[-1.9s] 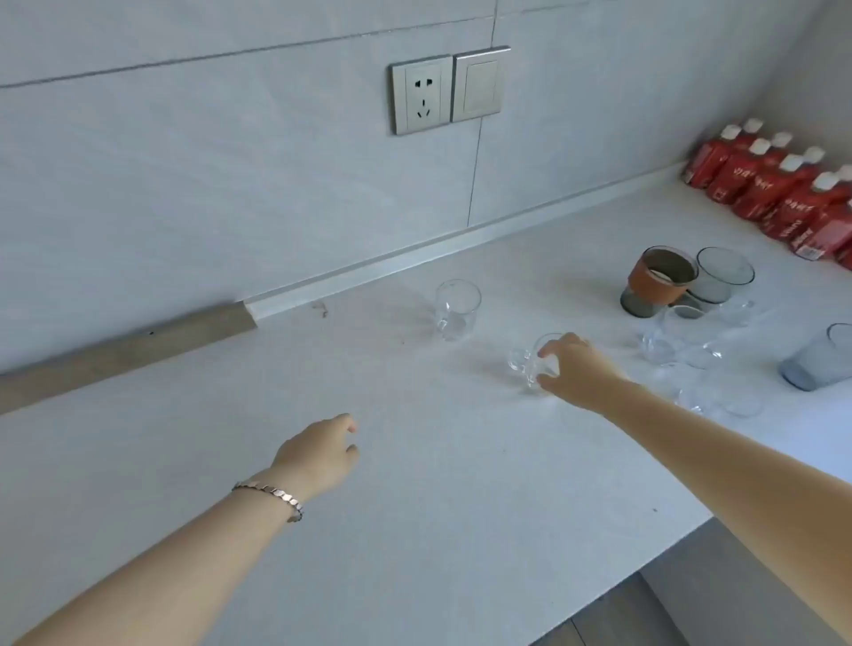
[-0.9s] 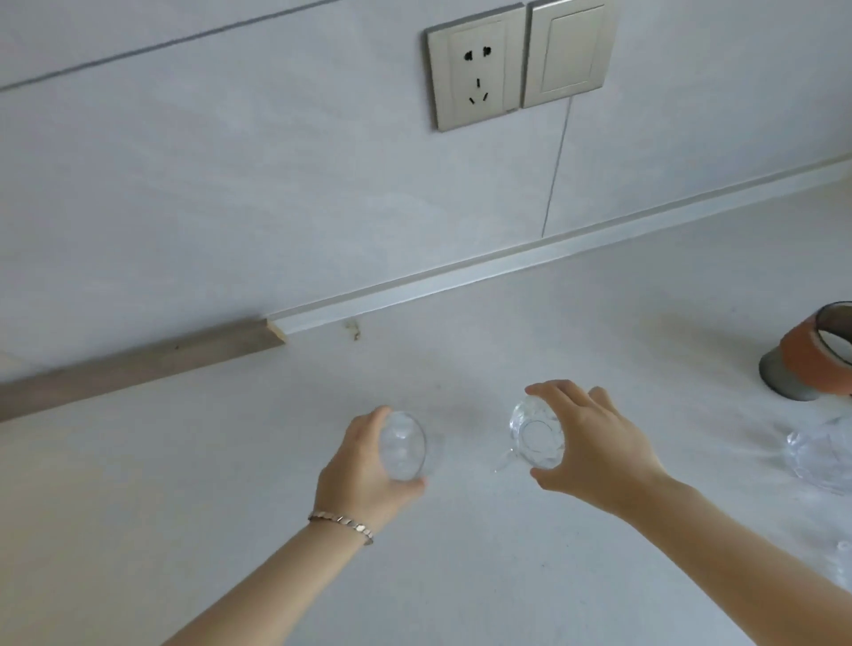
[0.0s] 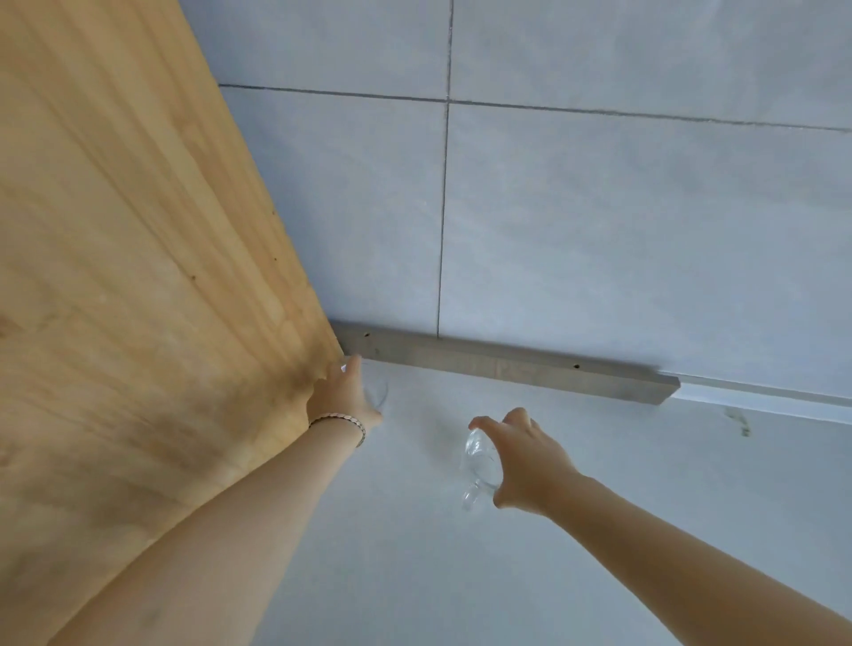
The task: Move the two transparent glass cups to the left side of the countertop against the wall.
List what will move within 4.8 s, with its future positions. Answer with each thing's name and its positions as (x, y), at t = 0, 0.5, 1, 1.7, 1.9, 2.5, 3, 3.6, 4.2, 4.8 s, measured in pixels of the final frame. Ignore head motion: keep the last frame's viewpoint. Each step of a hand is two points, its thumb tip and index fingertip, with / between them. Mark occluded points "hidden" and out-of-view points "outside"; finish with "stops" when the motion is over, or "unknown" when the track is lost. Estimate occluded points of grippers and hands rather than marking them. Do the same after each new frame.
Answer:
clear glass mug: (366, 386) (366, 355) (361, 353) hidden hidden hidden hidden hidden (351, 363) (351, 363)
clear glass mug: (485, 461) (412, 392) (404, 368) hidden hidden hidden hidden hidden (393, 362) (393, 362)
clear glass cup with handle: outside outside outside outside outside outside outside outside (544, 557) (461, 393)
clear glass cup with handle: outside outside outside outside outside outside outside outside (770, 637) (590, 498)
left hand: (377, 410)/(359, 363) (372, 381)/(355, 338) (375, 375)/(354, 319) (702, 619)/(702, 622) outside outside outside outside (544, 600)/(560, 525) (443, 404)/(477, 360)
right hand: (493, 494)/(469, 421) (405, 423)/(412, 352) (389, 392)/(437, 343) outside outside outside outside outside outside/(739, 565) (590, 533)/(576, 445)

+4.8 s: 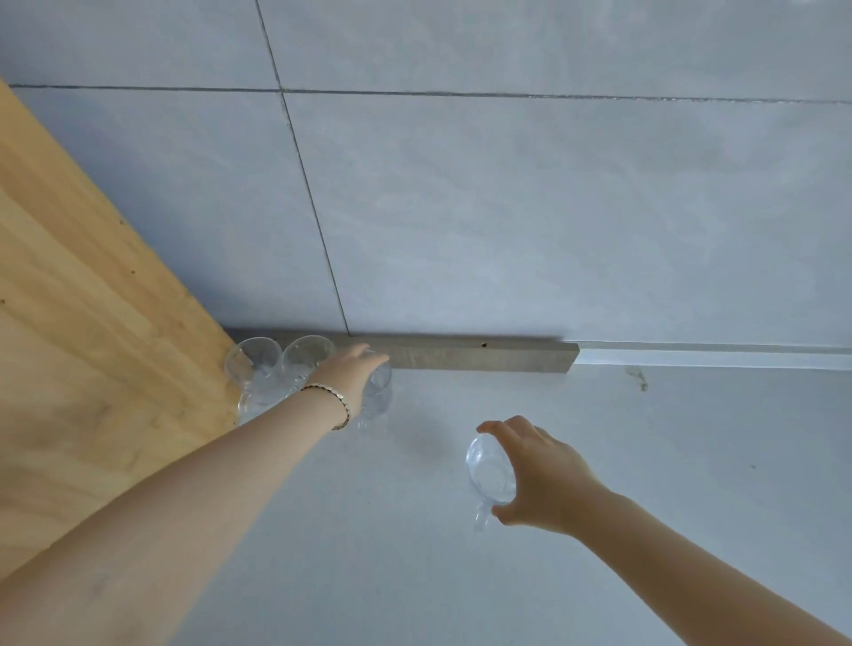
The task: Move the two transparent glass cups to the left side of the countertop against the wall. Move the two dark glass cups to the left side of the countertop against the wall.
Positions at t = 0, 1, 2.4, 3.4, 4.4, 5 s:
clear glass cup with handle: (373, 386) (367, 370) hidden hidden (364, 372) (364, 372)
clear glass cup with handle: (490, 470) (411, 367) hidden hidden (414, 371) (414, 371)
dark glass with orange band: outside outside outside outside (511, 473) (496, 363)
smoky gray glass: outside outside outside outside (686, 510) (617, 445)
left hand: (352, 400)/(384, 352) (374, 416)/(387, 344) outside outside (531, 499)/(480, 427) (508, 382)/(472, 333)
right hand: (489, 504)/(474, 422) (401, 396)/(431, 335) outside outside (660, 552)/(659, 424) (594, 480)/(612, 380)

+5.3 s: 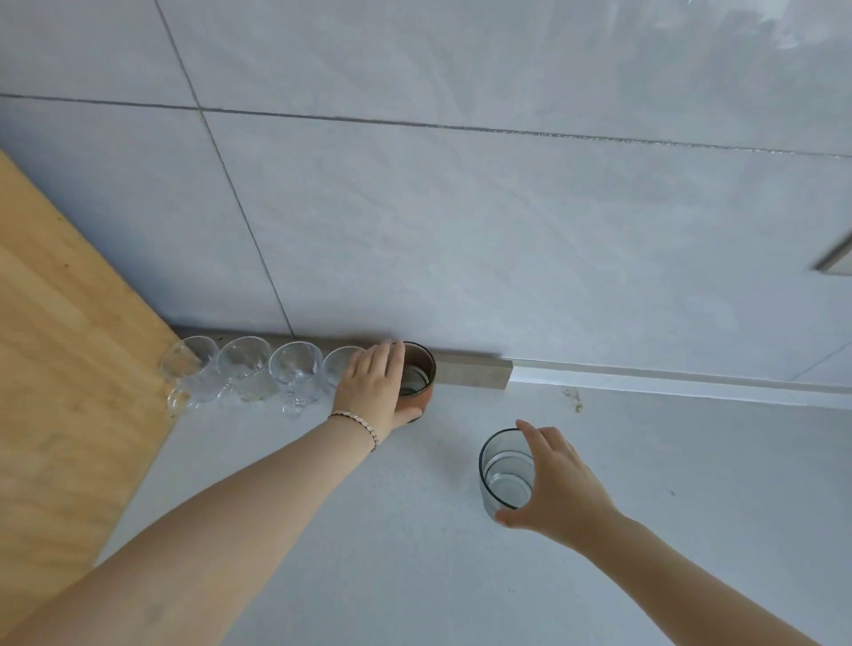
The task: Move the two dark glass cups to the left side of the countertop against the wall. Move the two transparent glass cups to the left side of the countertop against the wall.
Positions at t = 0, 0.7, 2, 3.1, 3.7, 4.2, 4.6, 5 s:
smoky gray glass: (510, 473) (285, 528) (158, 422) stops
left hand: (419, 404)/(398, 338) (125, 578)/(121, 581) (278, 529)/(256, 542) outside outside outside outside outside
right hand: (487, 510)/(514, 406) (255, 579)/(278, 457) (378, 565)/(392, 532) outside outside outside outside outside

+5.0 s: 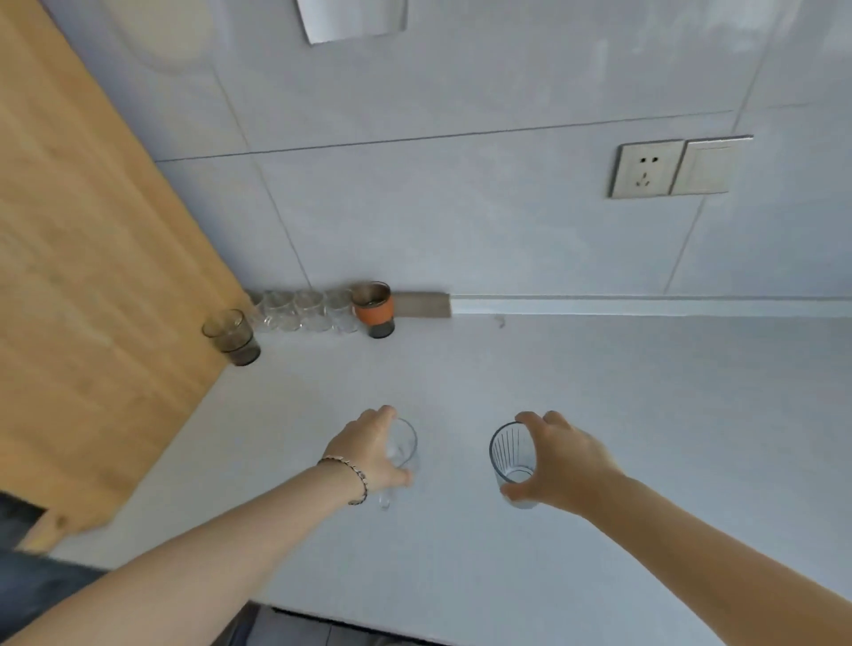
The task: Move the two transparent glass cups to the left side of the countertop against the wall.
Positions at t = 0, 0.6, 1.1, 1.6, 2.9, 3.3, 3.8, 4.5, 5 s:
clear glass cup with handle: (397, 450) (262, 340) (269, 328) (268, 326) hidden hidden hidden hidden hidden
ribbed blue-gray glass: (514, 459) (325, 371) (304, 345) (296, 331) hidden hidden hidden hidden (295, 334)
clear glass cup with handle: outside outside outside outside outside outside outside outside (533, 385)
clear glass with red print: outside outside outside outside outside outside outside outside (660, 387)
left hand: (413, 477)/(395, 417) (275, 358)/(267, 331) (280, 342)/(275, 311) (279, 338)/(270, 304) outside outside outside outside (562, 403)/(534, 359)
right hand: (496, 483)/(511, 411) (304, 384)/(329, 345) (287, 357)/(308, 323) (275, 345)/(309, 309) outside outside outside outside (640, 409)/(644, 360)

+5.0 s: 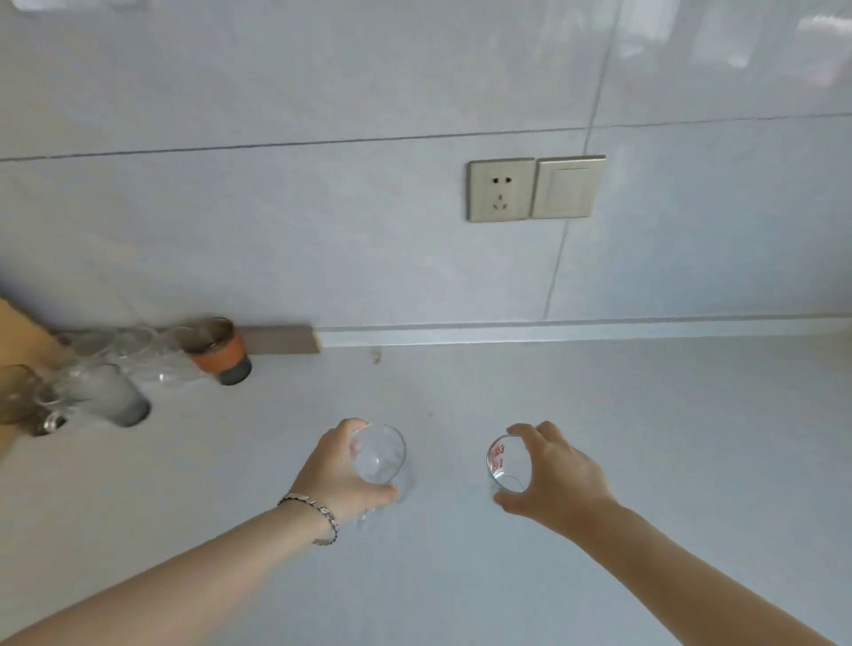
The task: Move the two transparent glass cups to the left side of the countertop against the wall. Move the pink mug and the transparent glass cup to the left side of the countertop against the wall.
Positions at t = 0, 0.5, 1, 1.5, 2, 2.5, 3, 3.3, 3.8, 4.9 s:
clear glass cup with handle: (379, 458) (145, 411) (168, 397) (166, 393) (161, 399) stops
clear glass with red print: (509, 466) (208, 433) (203, 415) (192, 381) (200, 389) stops
left hand: (399, 492)/(376, 429) (141, 432)/(131, 388) (168, 412)/(162, 369) (168, 418)/(156, 374) (188, 446)/(195, 445) (630, 591)/(631, 596) outside outside outside outside
right hand: (490, 491)/(502, 421) (200, 457)/(229, 401) (190, 438)/(219, 389) (175, 400)/(201, 363) (256, 475)/(275, 459) outside outside outside unknown

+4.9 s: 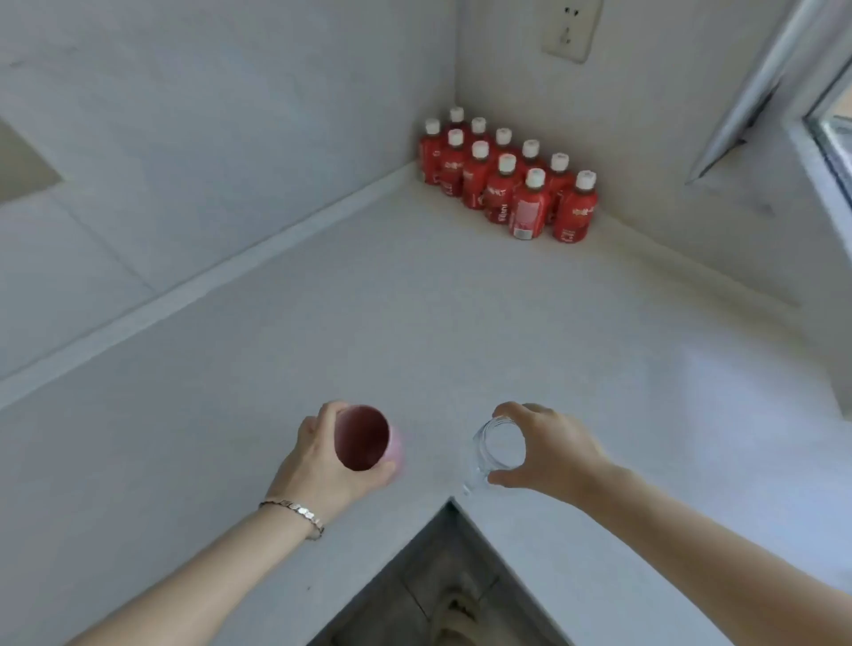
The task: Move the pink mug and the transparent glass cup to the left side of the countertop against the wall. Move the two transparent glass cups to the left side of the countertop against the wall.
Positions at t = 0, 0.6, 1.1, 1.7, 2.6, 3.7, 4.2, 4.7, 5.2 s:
clear glass jar mug: (497, 452) outside outside outside outside outside hidden hidden hidden
pink mug: (366, 441) outside outside outside outside outside hidden hidden hidden
left hand: (394, 465)/(355, 408) outside outside outside outside outside outside outside/(825, 616) outside
right hand: (482, 470)/(487, 409) outside outside outside outside outside outside outside outside

